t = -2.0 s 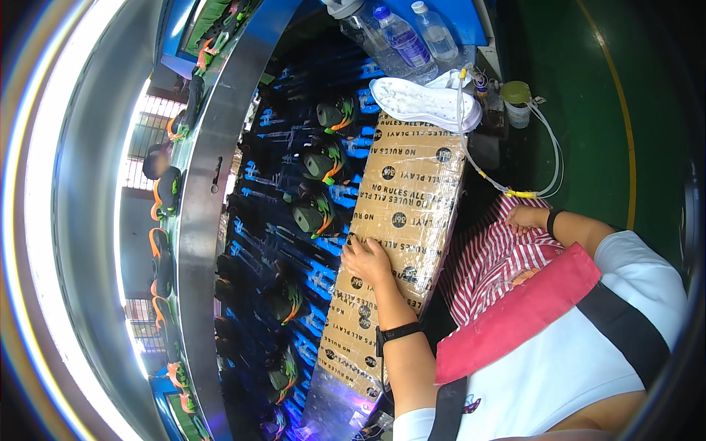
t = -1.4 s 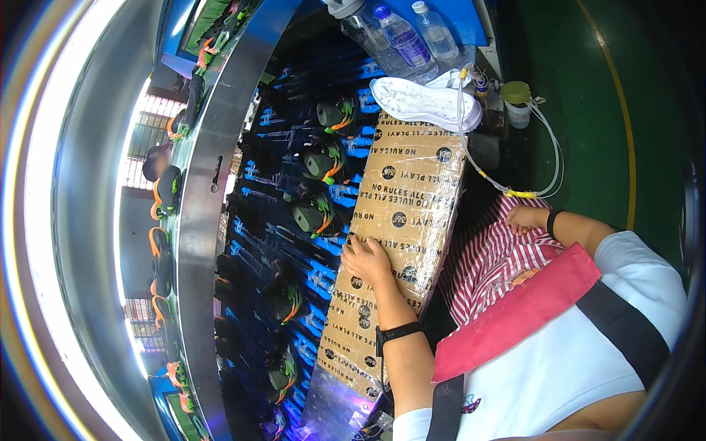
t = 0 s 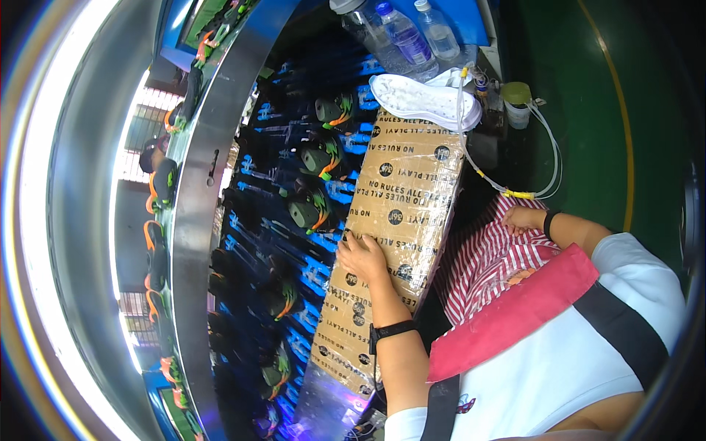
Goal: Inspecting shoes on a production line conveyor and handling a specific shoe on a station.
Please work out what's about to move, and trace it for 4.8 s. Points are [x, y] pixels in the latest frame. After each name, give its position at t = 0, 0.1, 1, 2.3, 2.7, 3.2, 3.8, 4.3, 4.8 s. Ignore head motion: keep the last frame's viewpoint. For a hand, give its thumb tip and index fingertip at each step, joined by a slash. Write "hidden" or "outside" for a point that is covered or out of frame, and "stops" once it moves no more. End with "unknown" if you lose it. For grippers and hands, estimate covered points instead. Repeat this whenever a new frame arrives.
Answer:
left hand: [365, 236]/[349, 233] [366, 235]/[350, 232] [365, 235]/[348, 231] [359, 235]/[353, 227] [376, 241]/[368, 227] [378, 242]/[371, 228] [394, 241]/[387, 225] [394, 232]/[392, 228] [395, 227]/[393, 225]
right hand: [507, 223]/[504, 227] [508, 221]/[506, 227] [500, 252]/[496, 248] [383, 256]/[378, 258] [390, 257]/[386, 255] [390, 260]/[389, 258] [395, 262]/[392, 259] [404, 242]/[402, 244] [408, 230]/[406, 227]

